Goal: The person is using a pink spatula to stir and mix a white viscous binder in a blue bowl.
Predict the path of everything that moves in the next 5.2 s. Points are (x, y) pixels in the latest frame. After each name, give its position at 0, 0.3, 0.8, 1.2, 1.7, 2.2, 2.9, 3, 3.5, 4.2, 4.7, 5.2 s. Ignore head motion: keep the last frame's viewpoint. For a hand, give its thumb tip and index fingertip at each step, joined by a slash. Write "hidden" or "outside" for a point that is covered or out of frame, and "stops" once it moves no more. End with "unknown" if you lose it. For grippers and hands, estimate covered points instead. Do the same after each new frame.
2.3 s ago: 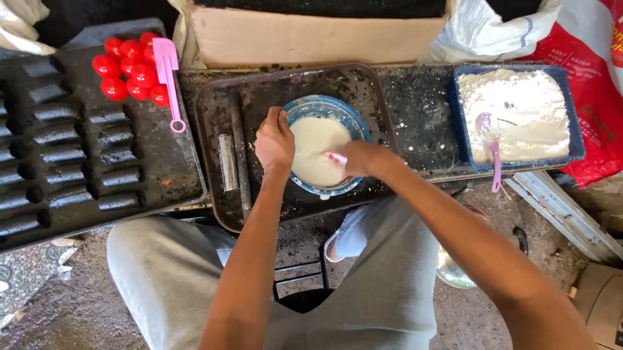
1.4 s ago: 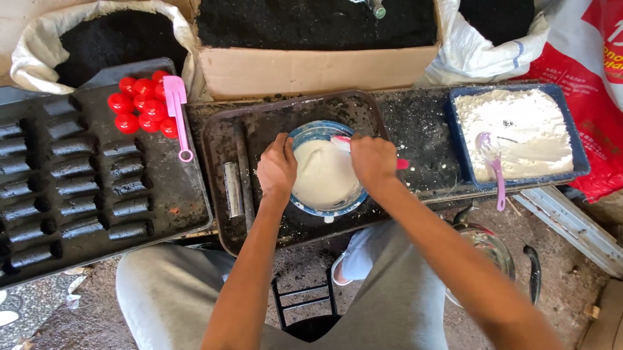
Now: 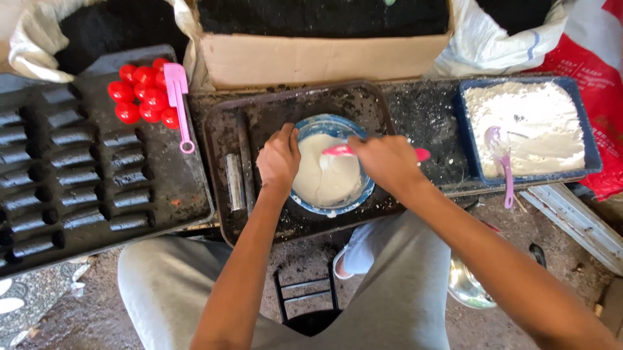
pink spatula with white blade: (364, 152) (347, 138) (338, 181) (358, 169) (332, 135) (358, 170) (354, 167) (365, 152) (343, 148) (351, 193) (353, 136) (331, 162)
right hand: (371, 152)/(361, 150) (343, 142)/(344, 144) (339, 192)/(334, 189) (359, 174)/(354, 175) (335, 137)/(334, 142) (357, 179)/(360, 174) (360, 175)/(360, 179) (370, 154)/(367, 153) (341, 156)/(346, 155) (355, 199)/(349, 197) (355, 140)/(353, 145) (331, 172)/(337, 169)

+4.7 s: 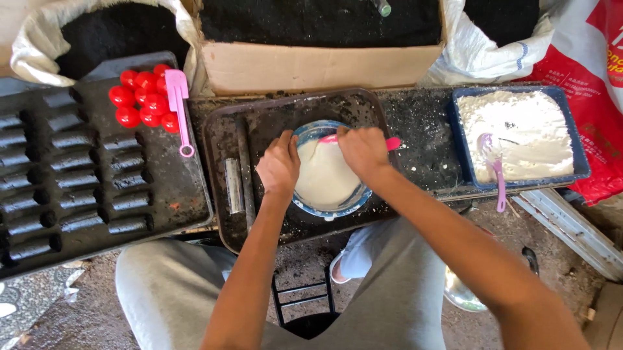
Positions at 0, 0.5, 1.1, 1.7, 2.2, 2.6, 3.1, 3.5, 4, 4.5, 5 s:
pink spatula with white blade: (350, 140) (329, 166) (355, 178) (354, 155) (332, 190) (363, 157) (351, 139) (325, 148) (332, 178) (377, 94) (355, 146)
round blue mixing bowl: (328, 168) (328, 167) (330, 167) (329, 167) (328, 172) (325, 152) (324, 154) (325, 156) (326, 156) (329, 85) (327, 164)
left hand: (295, 139)/(293, 135) (293, 138)/(293, 135) (295, 138)/(293, 134) (291, 139)/(293, 139) (291, 140)/(293, 139) (283, 160)/(281, 160) (293, 130)/(283, 126) (287, 134)/(289, 133) (287, 135)/(287, 134) (292, 164)/(292, 153) (297, 152)/(283, 152)
right hand: (352, 144)/(351, 149) (329, 175)/(335, 172) (361, 181)/(356, 186) (352, 160)/(356, 165) (331, 203)/(335, 201) (363, 159)/(367, 166) (349, 140)/(351, 144) (321, 160)/(330, 160) (333, 185)/(330, 183) (363, 165)/(355, 177) (353, 148)/(353, 154)

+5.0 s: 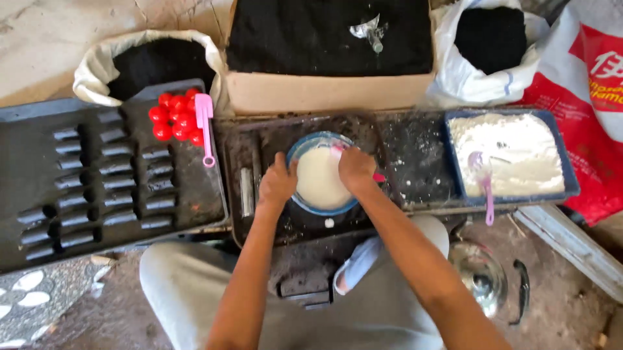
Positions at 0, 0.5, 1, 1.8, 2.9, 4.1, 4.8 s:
pink spatula with white blade: (351, 158) (320, 160) (356, 170) (328, 176) (340, 154) (333, 141) (341, 187)
left hand: (299, 162)/(287, 162) (291, 143)/(287, 140) (294, 144)/(289, 140) (291, 151)/(289, 147) (292, 143)/(293, 143) stops
right hand: (349, 160)/(349, 165) (322, 167)/(323, 164) (355, 172)/(355, 178) (321, 183)/(324, 183) (337, 164)/(341, 163) (334, 142)/(332, 148) (344, 196)/(341, 198)

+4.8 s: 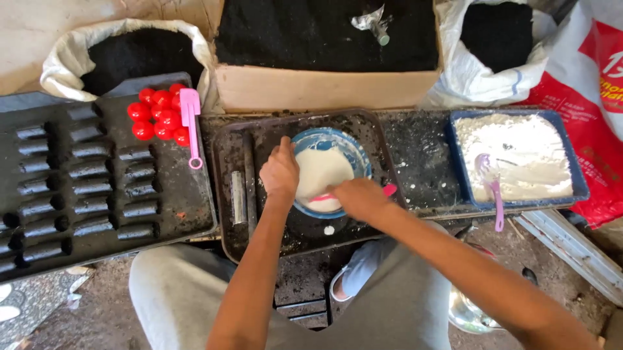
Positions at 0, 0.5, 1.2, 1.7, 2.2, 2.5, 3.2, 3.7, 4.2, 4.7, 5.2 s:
pink spatula with white blade: (345, 194) (346, 142) (347, 189) (349, 154) (325, 159) (331, 184) (364, 154) (350, 172) (326, 192) (362, 155) (326, 164)
right hand: (348, 205)/(345, 207) (342, 145)/(342, 151) (343, 198)/(345, 194) (349, 154)/(351, 163) (323, 169)/(329, 169) (323, 195)/(326, 190) (365, 157)/(360, 151) (346, 182)/(350, 182) (323, 198)/(325, 205) (359, 159)/(359, 166) (320, 176)/(331, 173)

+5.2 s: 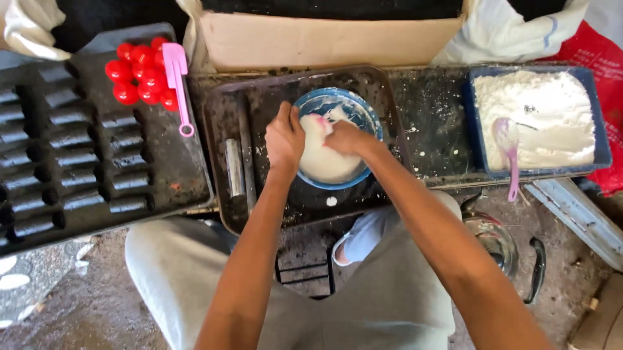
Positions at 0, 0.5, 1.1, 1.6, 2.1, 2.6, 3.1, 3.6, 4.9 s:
pink spatula with white blade: (329, 128) (345, 169) (329, 103) (369, 138) (333, 161) (370, 124) (351, 121) (335, 159) (341, 156)
right hand: (323, 142)/(335, 138) (344, 173)/(343, 174) (328, 107)/(324, 100) (366, 148)/(369, 150) (339, 172)/(342, 180) (362, 134)/(364, 141) (347, 133)/(355, 132) (333, 175)/(338, 175) (339, 165)/(340, 165)

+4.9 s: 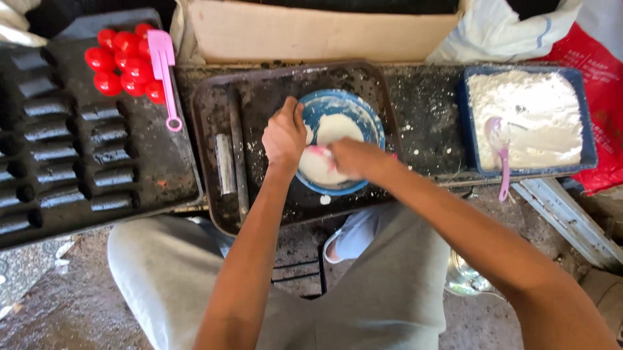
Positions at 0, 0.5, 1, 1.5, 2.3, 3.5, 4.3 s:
pink spatula with white blade: (337, 155) (366, 141) (356, 118) (347, 166) (352, 119) (352, 113) (362, 171)
right hand: (335, 164)/(336, 163) (367, 141)/(365, 147) (353, 125)/(355, 126) (344, 175)/(343, 175) (347, 121)/(348, 127) (351, 114)/(352, 121) (367, 182)/(365, 181)

